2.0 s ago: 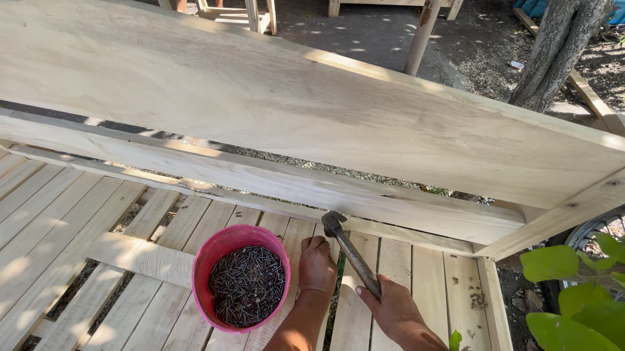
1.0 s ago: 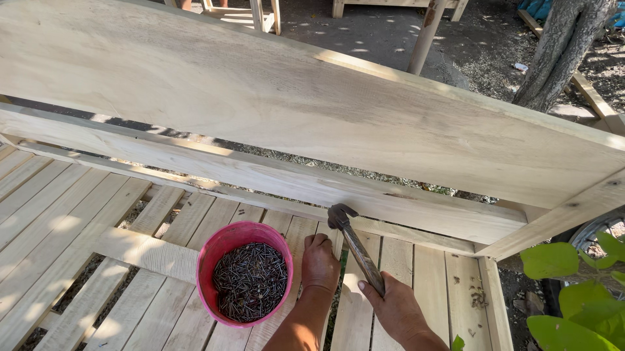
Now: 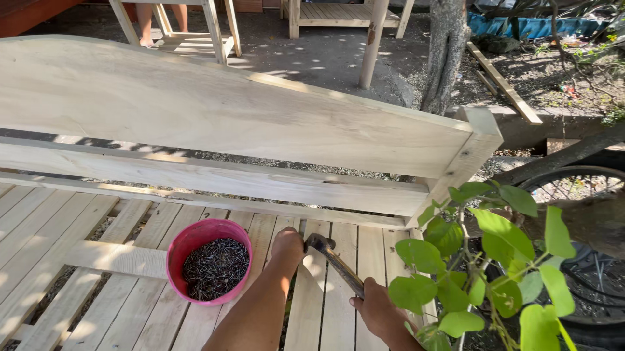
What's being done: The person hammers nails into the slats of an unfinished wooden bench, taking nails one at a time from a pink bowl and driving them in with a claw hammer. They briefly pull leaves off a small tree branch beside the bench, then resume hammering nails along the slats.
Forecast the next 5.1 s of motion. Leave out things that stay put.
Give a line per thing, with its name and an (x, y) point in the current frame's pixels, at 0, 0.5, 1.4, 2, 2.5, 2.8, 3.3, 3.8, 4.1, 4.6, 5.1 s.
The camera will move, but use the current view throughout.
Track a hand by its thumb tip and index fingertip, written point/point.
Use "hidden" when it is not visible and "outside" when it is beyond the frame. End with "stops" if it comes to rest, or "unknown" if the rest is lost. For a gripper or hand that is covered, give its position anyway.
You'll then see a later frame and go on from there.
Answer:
claw hammer with wooden handle: (344, 271) (339, 284) (364, 260) stops
leafy tree branch: (478, 263) (478, 263) (520, 222) (516, 207) (514, 227) (516, 223) (560, 223) (562, 219) (545, 134) (432, 115) (531, 121)
left hand: (303, 245)/(297, 246) (318, 231)/(319, 234) (446, 170)/(442, 176) (506, 158)/(507, 161) (496, 166)/(495, 164) (489, 178)/(489, 173) (502, 199)/(496, 197) (503, 150)/(511, 131) (480, 134)/(508, 122) (446, 138)/(454, 140) (507, 170)/(502, 178)
right hand: (352, 300)/(370, 300) (341, 304)/(355, 306) (460, 234)/(466, 226) (532, 225)/(560, 206) (544, 205)/(566, 188) (543, 200)/(574, 173) (537, 202)/(572, 171) (599, 139)/(580, 130) (525, 169)/(539, 137) (540, 172)/(547, 147) (538, 176)/(543, 157)

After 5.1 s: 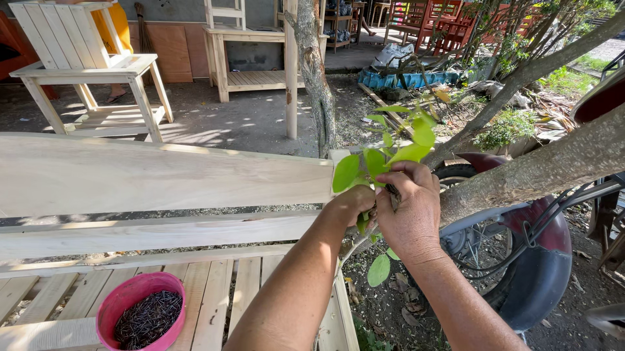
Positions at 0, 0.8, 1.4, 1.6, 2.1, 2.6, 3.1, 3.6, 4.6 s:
leafy tree branch: (386, 156) (386, 170) (358, 167) (348, 165) (355, 184) (321, 213) (311, 262) (294, 232) (352, 206)
left hand: (387, 192)/(387, 199) (374, 158)/(381, 155) (382, 193)/(372, 179) (383, 190)/(377, 167) (383, 249)/(389, 245) (358, 217)/(357, 218) (354, 233)/(360, 232) (368, 212)/(371, 214) (360, 228)/(358, 232)
right hand: (382, 193)/(381, 180) (383, 189)/(389, 170) (382, 195)/(383, 177) (371, 195)/(375, 180) (362, 209)/(364, 205) (372, 209)/(371, 205) (371, 211)/(369, 207) (358, 223)/(357, 216) (356, 233)/(357, 228)

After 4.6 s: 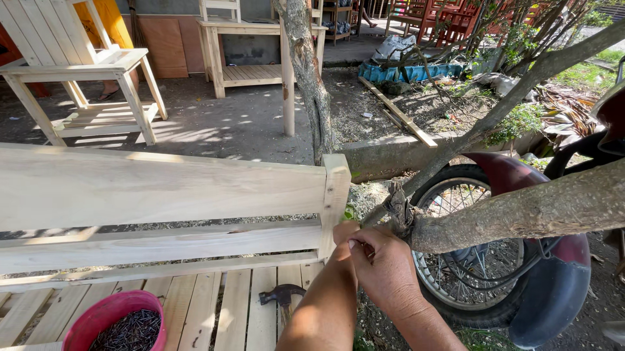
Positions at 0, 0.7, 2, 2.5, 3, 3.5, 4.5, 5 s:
leafy tree branch: (350, 213) (338, 142) (359, 230) (396, 214) (325, 148) (330, 179) (405, 125) (409, 124)
left hand: (359, 231)/(357, 235) (340, 220)/(341, 225) (208, 245)/(209, 240) (326, 214)/(350, 203) (338, 202)/(353, 196) (369, 162)/(378, 160) (419, 179)/(430, 171) (391, 164)/(407, 160)
right hand: (354, 244)/(354, 238) (350, 254)/(350, 248) (259, 252)/(260, 250) (296, 240)/(295, 236) (322, 230)/(320, 220) (360, 221)/(358, 205) (360, 220)/(359, 214) (359, 220)/(359, 216)

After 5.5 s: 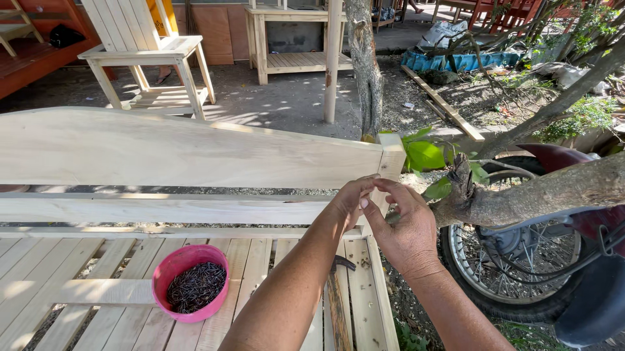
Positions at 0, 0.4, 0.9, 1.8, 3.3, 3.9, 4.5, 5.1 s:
claw hammer with wooden handle: (336, 300) (336, 300) (336, 300) (336, 300) (336, 300) (336, 300) (336, 300) (341, 315)
small metal nail: hidden hidden hidden hidden hidden (278, 232) (306, 252) (312, 257)
left hand: (380, 176)/(389, 177) (348, 196)/(342, 202) (338, 209)/(329, 212) (225, 254)/(216, 250) (227, 267)/(226, 264) (282, 238)/(281, 233) (309, 249)/(311, 248) (315, 255)/(314, 254)
right hand: (364, 204)/(376, 182) (374, 196)/(379, 183) (389, 199)/(384, 192) (342, 212)/(338, 209) (323, 241)/(323, 239) (328, 247)/(329, 247) (329, 253)/(330, 252) (330, 285)/(333, 277)

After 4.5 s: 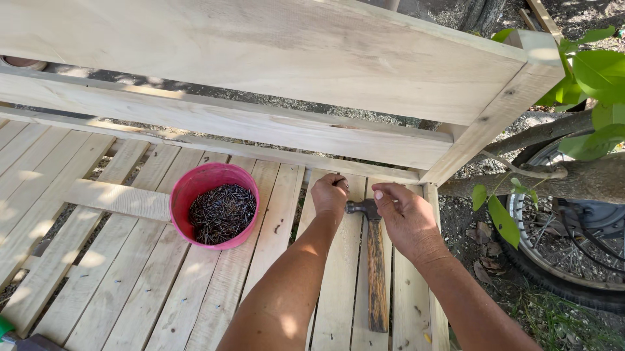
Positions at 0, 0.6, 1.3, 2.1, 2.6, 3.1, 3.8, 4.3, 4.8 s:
claw hammer with wooden handle: (376, 257) (375, 262) (386, 263) (383, 231) (384, 233) (387, 234) (396, 235) (390, 220) (380, 217)
small metal nail: (340, 181) (346, 188) (349, 189) (350, 192) stops
left hand: (344, 180)/(347, 178) (349, 187)/(349, 185) (352, 187)/(353, 184) (353, 191)/(352, 187) (354, 191)/(354, 187) (356, 190)/(355, 187) (356, 191)/(355, 189) stops
right hand: (376, 192)/(374, 189) (365, 225)/(369, 216) (367, 238)/(374, 247) (374, 247)/(381, 257) (371, 252)/(385, 265) (375, 255)/(387, 271) (389, 257)/(403, 268) (381, 242)/(392, 255) (372, 239)/(390, 249)

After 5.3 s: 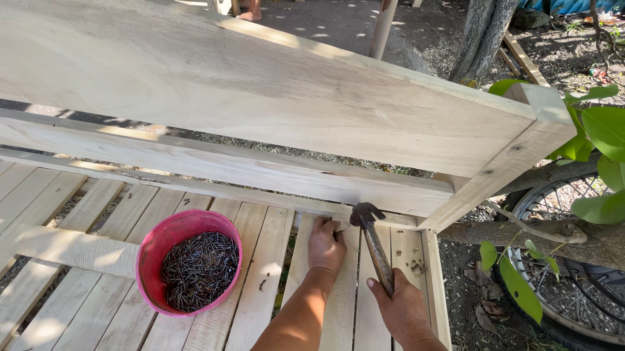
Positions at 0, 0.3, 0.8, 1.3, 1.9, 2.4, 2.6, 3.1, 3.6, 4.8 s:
claw hammer with wooden handle: (378, 254) (377, 254) (375, 253) (377, 251) (352, 250) (348, 246) (356, 244) (375, 245) (381, 252) (407, 264)
left hand: (340, 232)/(342, 228) (340, 251)/(345, 249) (339, 251)/(345, 246) (339, 251)/(346, 245) (309, 229)/(314, 228) (243, 228)/(237, 218) (240, 224)/(236, 220) (225, 209)/(226, 203) (224, 215)/(212, 202) (364, 228)/(366, 223)
right hand: (368, 279)/(387, 291) (367, 277)/(384, 284) (368, 275)/(386, 286) (370, 276)/(386, 287) (340, 273)/(354, 288) (335, 268)/(353, 282) (345, 266)/(363, 280) (360, 267)/(380, 284) (366, 271)/(385, 291) (392, 283)/(403, 305)

